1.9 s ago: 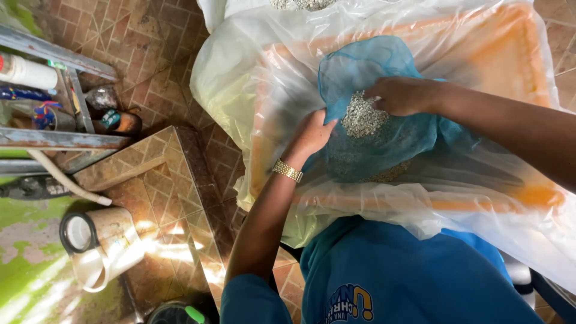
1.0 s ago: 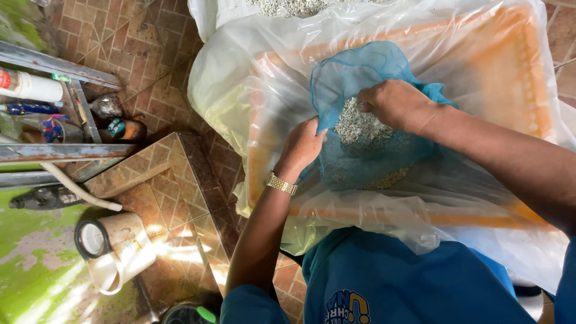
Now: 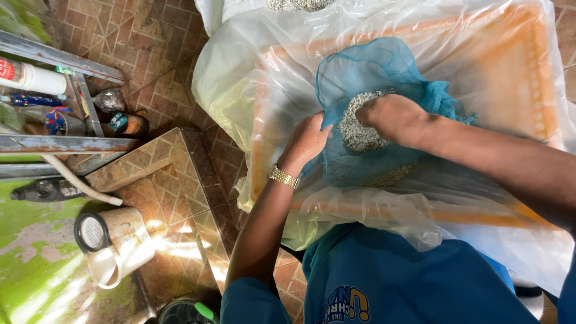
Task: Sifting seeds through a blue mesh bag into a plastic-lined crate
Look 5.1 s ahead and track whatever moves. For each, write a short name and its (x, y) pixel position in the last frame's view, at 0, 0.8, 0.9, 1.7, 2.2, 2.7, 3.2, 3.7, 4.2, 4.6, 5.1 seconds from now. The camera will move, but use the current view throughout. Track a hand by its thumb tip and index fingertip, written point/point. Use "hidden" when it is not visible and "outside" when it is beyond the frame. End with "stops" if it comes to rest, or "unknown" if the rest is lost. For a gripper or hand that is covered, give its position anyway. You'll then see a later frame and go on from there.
right hand: (371, 125)/(372, 125) (373, 102)/(376, 103) (380, 105)/(387, 106) (385, 101)/(383, 103) (382, 108)/(385, 105) (378, 123)/(387, 122) (350, 152)/(353, 139) (364, 105)/(375, 105) (364, 105)/(374, 105) (352, 152)/(362, 133) (366, 104)/(368, 104)

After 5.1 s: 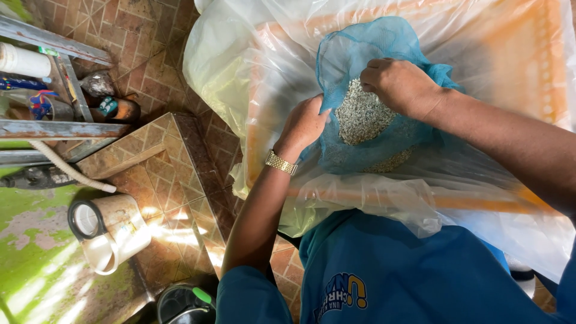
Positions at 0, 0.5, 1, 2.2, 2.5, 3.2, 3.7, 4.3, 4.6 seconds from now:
right hand: (367, 86)/(370, 87) (393, 85)/(377, 88) (359, 119)/(362, 115) (365, 87)/(376, 88) (361, 114)/(378, 87) (373, 83)/(380, 82) (371, 82)/(379, 79) (353, 131)/(356, 124) (363, 92)/(374, 93)

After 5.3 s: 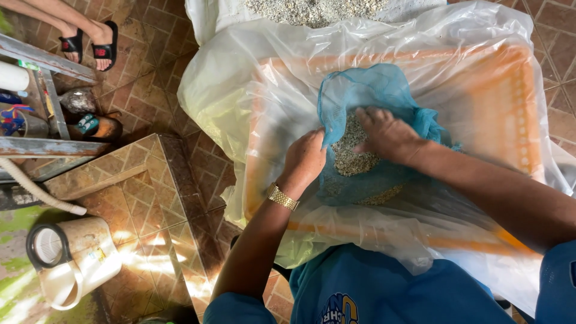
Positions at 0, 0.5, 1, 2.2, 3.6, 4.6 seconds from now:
right hand: (352, 151)/(358, 110) (364, 132)/(368, 134) (368, 121)/(365, 116) (365, 128)/(367, 127) (361, 139)/(359, 140) (366, 144)/(377, 131)

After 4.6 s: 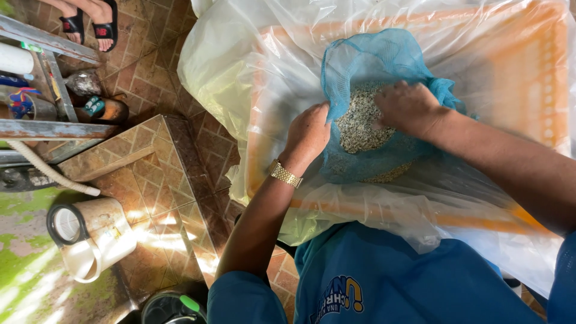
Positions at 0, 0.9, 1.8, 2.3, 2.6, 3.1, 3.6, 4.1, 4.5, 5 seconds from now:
pile of pale seeds: (364, 120) (365, 123) (363, 121) (364, 120) (371, 110) (366, 122) (367, 121) (367, 120) (367, 120) (372, 110)
right hand: (374, 120)/(386, 105) (370, 98)/(375, 94) (372, 114)/(371, 107) (372, 106)/(380, 101) (363, 151)/(366, 126) (369, 102)/(376, 100) (372, 97)/(379, 92) (375, 90)/(378, 91) (373, 92)/(376, 91) (365, 138)/(363, 137)

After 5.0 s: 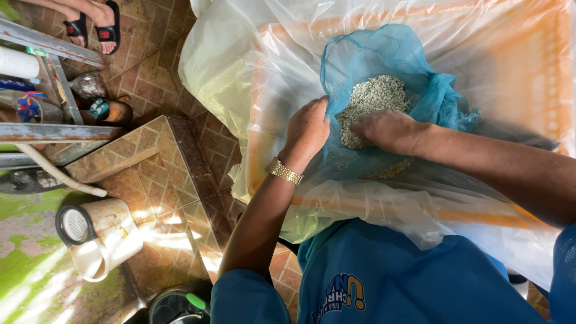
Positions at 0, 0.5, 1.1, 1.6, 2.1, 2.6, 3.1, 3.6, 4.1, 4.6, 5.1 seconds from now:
pile of pale seeds: (372, 105) (366, 117) (367, 116) (366, 111) (371, 105) (365, 117) (364, 117) (365, 116) (371, 106) (366, 118) (366, 117)
right hand: (366, 134)/(364, 133) (369, 97)/(376, 93) (370, 94)/(372, 84) (363, 136)/(360, 125) (368, 133)/(371, 120) (369, 97)/(372, 97) (366, 100)/(373, 94) (370, 98)/(376, 96) (358, 141)/(367, 138) (368, 97)/(378, 97) (370, 96)/(376, 92)

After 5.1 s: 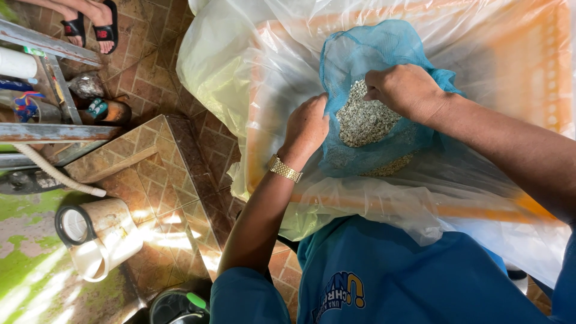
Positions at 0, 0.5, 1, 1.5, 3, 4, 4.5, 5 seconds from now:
pile of pale seeds: (366, 115) (365, 110) (365, 112) (372, 102) (369, 106) (365, 113) stops
right hand: (370, 94)/(376, 90) (361, 116)/(366, 114) (383, 92)/(369, 89) (359, 130)/(362, 133) (402, 83)/(395, 82) (370, 95)/(373, 100) (366, 95)/(372, 91) (370, 103)/(374, 100)

